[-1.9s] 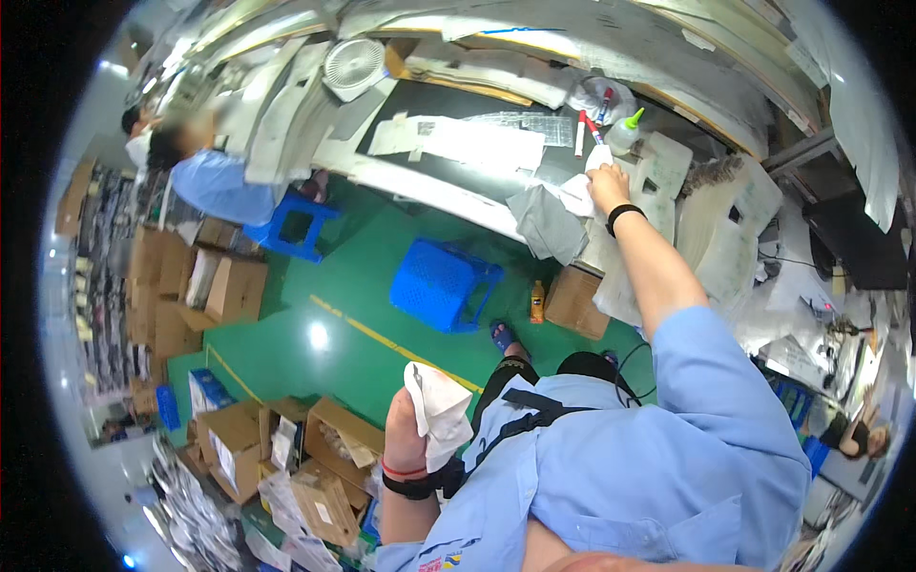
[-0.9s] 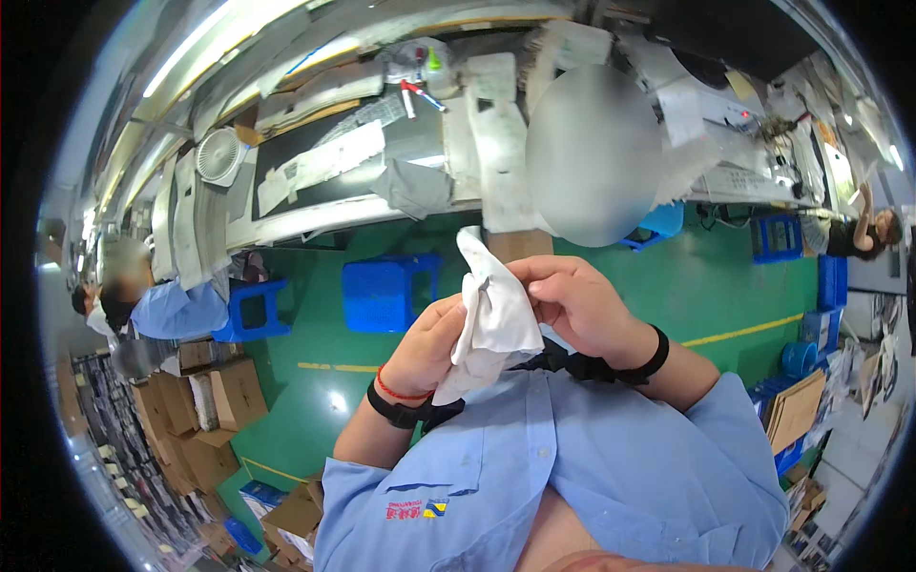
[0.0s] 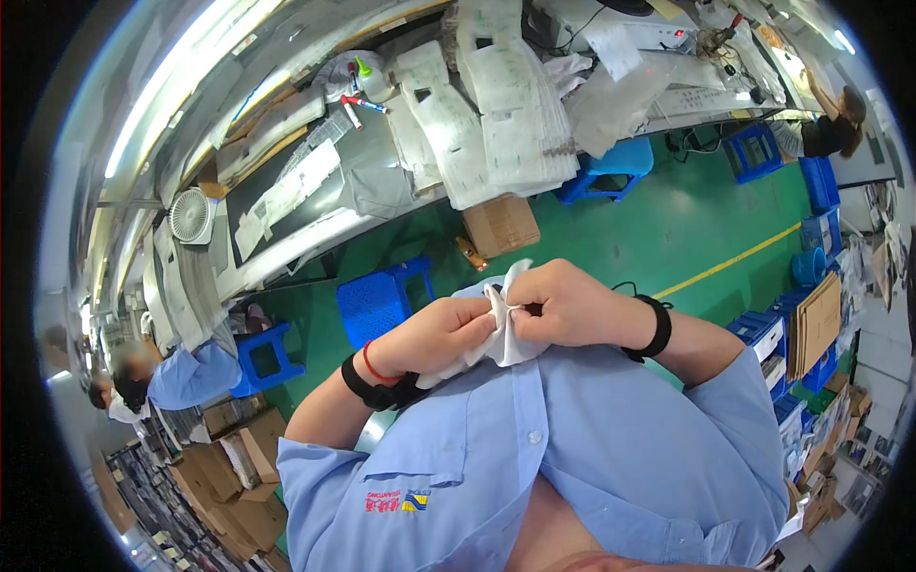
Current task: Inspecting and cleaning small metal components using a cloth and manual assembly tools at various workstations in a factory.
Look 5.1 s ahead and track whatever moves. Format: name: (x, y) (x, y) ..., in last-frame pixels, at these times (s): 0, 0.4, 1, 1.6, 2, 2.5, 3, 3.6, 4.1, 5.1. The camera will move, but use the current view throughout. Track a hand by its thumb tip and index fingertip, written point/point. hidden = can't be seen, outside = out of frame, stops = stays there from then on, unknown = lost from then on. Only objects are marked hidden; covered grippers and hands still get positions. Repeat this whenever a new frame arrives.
white cloth with pink stain: (479, 346) (481, 355) (495, 348) (471, 365) (477, 353) (491, 345) (481, 350) (486, 354) stops
white cloth with grey smudges: (518, 322) (514, 344) (518, 353) (514, 346) (518, 338) (525, 339) (516, 326) (519, 338) (524, 343) (530, 337)
left hand: (491, 321)/(500, 332) (488, 343)/(491, 354) (494, 341)/(490, 352) (489, 329)/(510, 347) (498, 318)/(501, 333) (502, 320)/(502, 333) (499, 324)/(514, 333) (496, 328)/(511, 342) (499, 336)/(507, 348) (509, 322)/(513, 338)
right hand: (519, 320)/(528, 315) (510, 340)/(519, 345) (513, 331)/(521, 343) (509, 327)/(519, 332) (512, 307)/(513, 324) (519, 308)/(527, 322) (520, 314)/(525, 315) (521, 322)/(530, 323) (522, 329)/(528, 334) (527, 311)/(539, 322)

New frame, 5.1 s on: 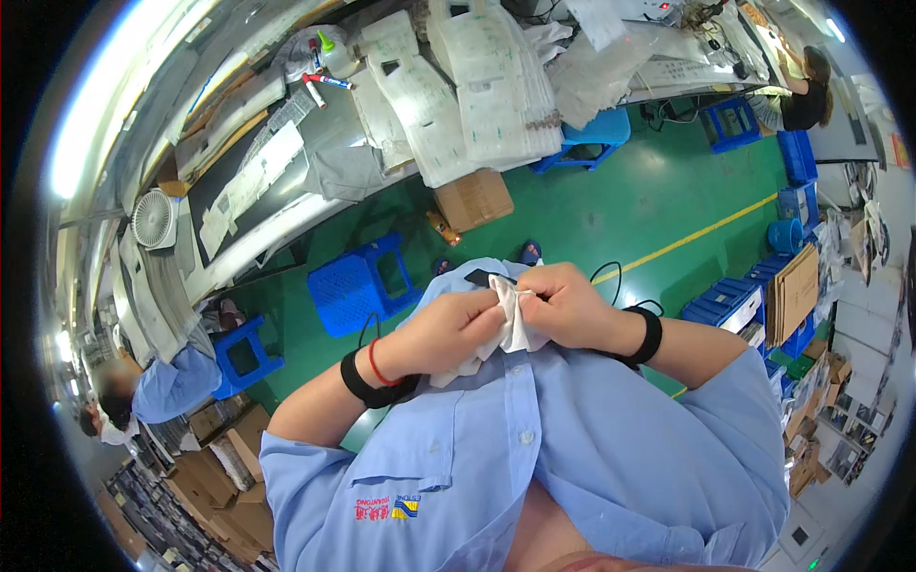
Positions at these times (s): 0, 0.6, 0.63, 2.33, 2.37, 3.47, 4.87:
white cloth with pink stain: (479, 349) (475, 351) (475, 352) (515, 341) (515, 341) (482, 319) (474, 355)
white cloth with grey smudges: (524, 329) (516, 308) (514, 307) (537, 292) (537, 292) (498, 237) (496, 257)
left hand: (501, 313)/(505, 329) (501, 307)/(517, 316) (501, 308)/(516, 316) (511, 355)/(499, 354) (512, 355)/(500, 354) (497, 287)/(499, 301) (482, 279)/(527, 291)
right hand: (520, 301)/(532, 311) (520, 300)/(529, 296) (521, 301)/(529, 296) (531, 345)/(540, 351) (531, 344)/(541, 350) (526, 274)/(515, 275) (525, 279)/(525, 271)

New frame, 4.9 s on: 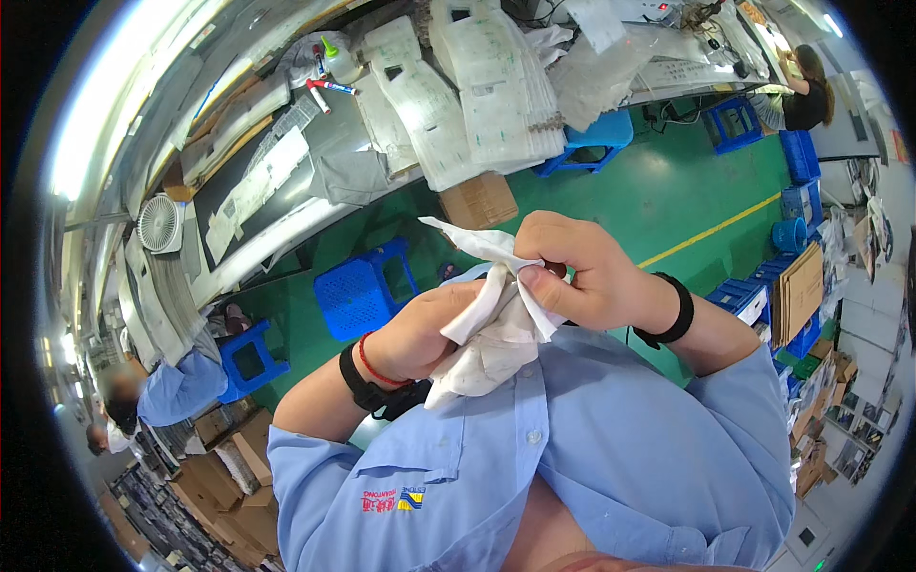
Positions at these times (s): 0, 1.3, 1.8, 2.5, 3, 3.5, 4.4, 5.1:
white cloth with pink stain: (479, 355) (493, 340) (491, 343) (491, 338) (492, 346) (492, 340) (496, 342) (499, 328)
white cloth with grey smudges: (501, 257) (501, 242) (480, 250) (469, 252) (468, 258) (469, 251) (489, 250) (507, 266)
left hand: (487, 280)/(532, 292) (482, 294)/(528, 302) (487, 300)/(531, 300) (483, 297)/(527, 293) (487, 306)/(520, 293) (483, 301)/(526, 302) (493, 308)/(519, 319) (504, 306)/(519, 314)
right hand: (530, 278)/(529, 271) (532, 288)/(520, 273) (528, 307)/(522, 288) (521, 283)/(512, 275) (522, 294)/(517, 278) (526, 288)/(518, 277) (539, 302)/(536, 290) (535, 305)/(551, 298)

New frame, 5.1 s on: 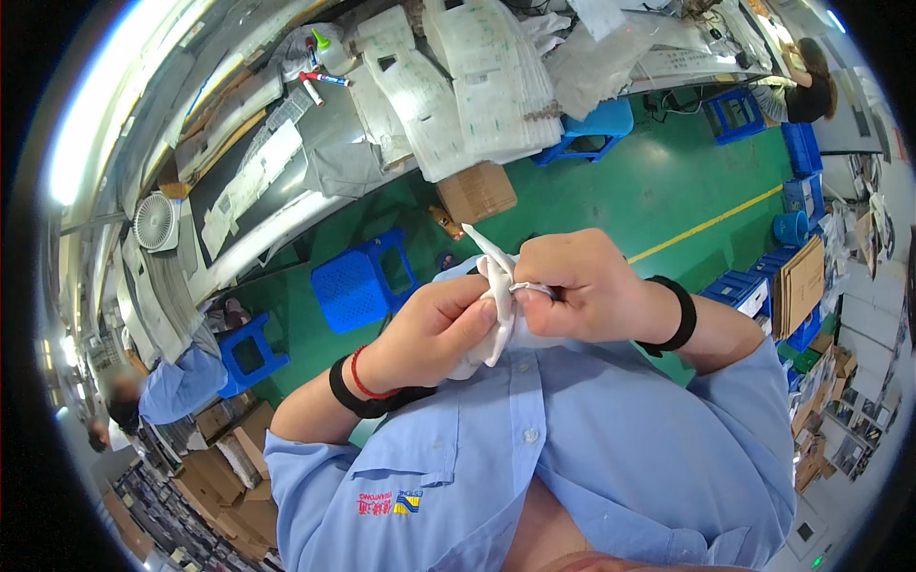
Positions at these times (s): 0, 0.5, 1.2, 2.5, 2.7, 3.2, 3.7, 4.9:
white cloth with pink stain: (491, 326) (482, 339) (475, 334) (482, 328) (482, 322) (469, 302) (619, 220) (755, 169)
white cloth with grey smudges: (498, 262) (517, 285) (529, 287) (451, 254) (458, 253) (493, 235) (660, 241) (813, 168)
slim metal knife handle: hidden hidden (492, 295) hidden hidden (474, 286) (612, 200) (749, 164)
left hand: (495, 303)/(512, 311) (490, 300)/(514, 308) (468, 291)/(510, 300) (469, 307)/(503, 287) (471, 300)/(502, 285) (455, 286)/(492, 275) (594, 171)/(627, 189) (753, 159)/(747, 149)
right hand: (528, 302)/(543, 295) (525, 295)/(533, 294) (540, 287)/(544, 286) (510, 295)/(505, 279) (518, 278)/(516, 263) (529, 253)/(511, 238) (698, 207)/(688, 212) (820, 143)/(818, 144)

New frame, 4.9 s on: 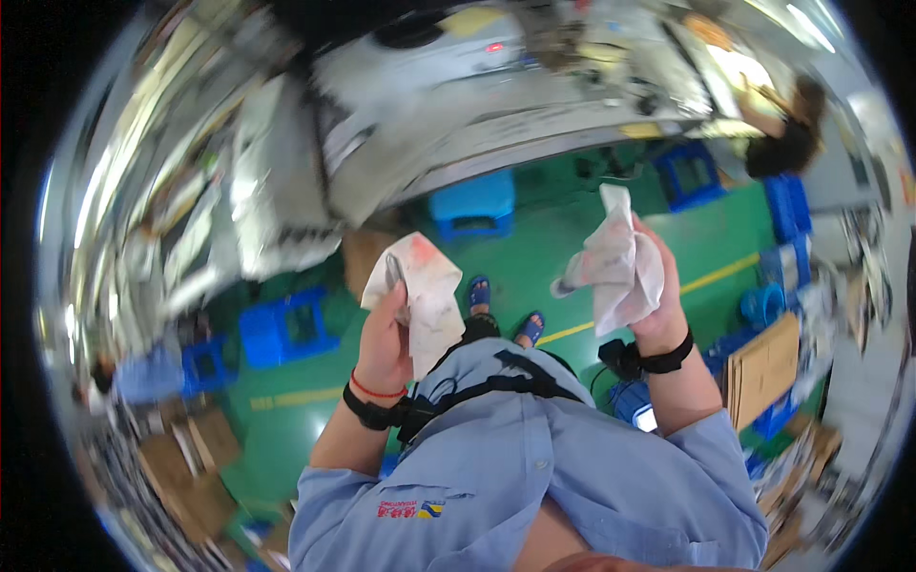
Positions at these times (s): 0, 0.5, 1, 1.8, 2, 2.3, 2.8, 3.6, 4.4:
white cloth with pink stain: (421, 293) (253, 416) (231, 438) (223, 357) (271, 316) (538, 302) (766, 240) (829, 237) (834, 244)
white cloth with grey smudges: (615, 263) (217, 308) (231, 215) (224, 222) (224, 222) hidden hidden hidden hidden
slim metal knife handle: (398, 290) (250, 427) (227, 445) (221, 374) (263, 338) hidden hidden (833, 239) (839, 247)
left hand: (398, 285)/(422, 265) (246, 420)/(244, 401) (226, 441)/(226, 430) (218, 362)/(220, 342) (266, 322)/(274, 295) (532, 298)/(547, 276) (772, 231)/(769, 229) (831, 231)/(825, 227) (838, 238)/(831, 233)
right hand: (633, 215)/(615, 220) (188, 262)/(192, 276) (227, 195)/(237, 191) (196, 291)/(208, 289) (355, 289)/(353, 287) (675, 373)/(673, 370) (774, 326)/(773, 323) (784, 319)/(781, 319) (795, 290)/(793, 288)

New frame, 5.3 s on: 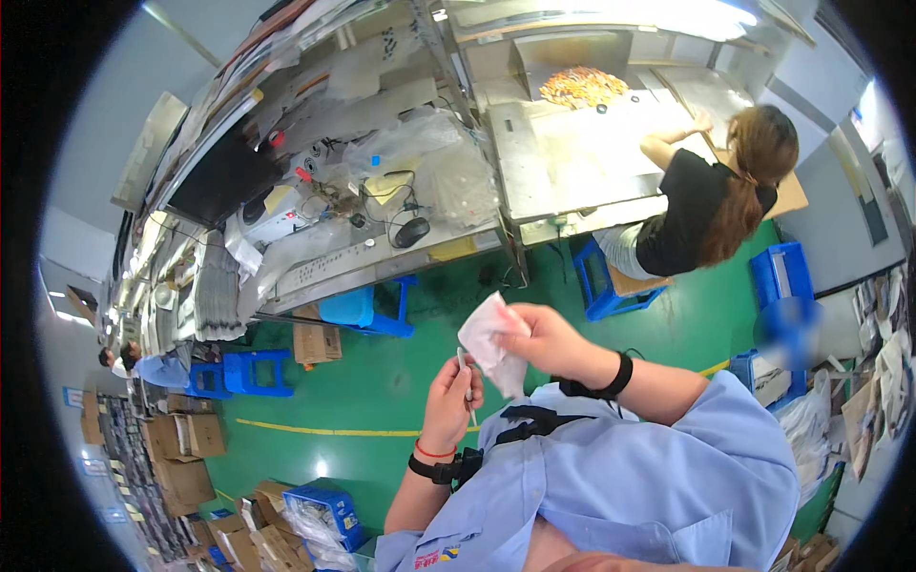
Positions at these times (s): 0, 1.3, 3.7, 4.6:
slim metal knife handle: (468, 386) (385, 286) hidden hidden
left hand: (465, 372)/(475, 359) (368, 281)/(380, 277) (227, 511)/(230, 511) (220, 551)/(220, 549)
right hand: (500, 337)/(491, 329) (525, 45)/(530, 46) (227, 429)/(230, 427) (170, 440)/(171, 439)

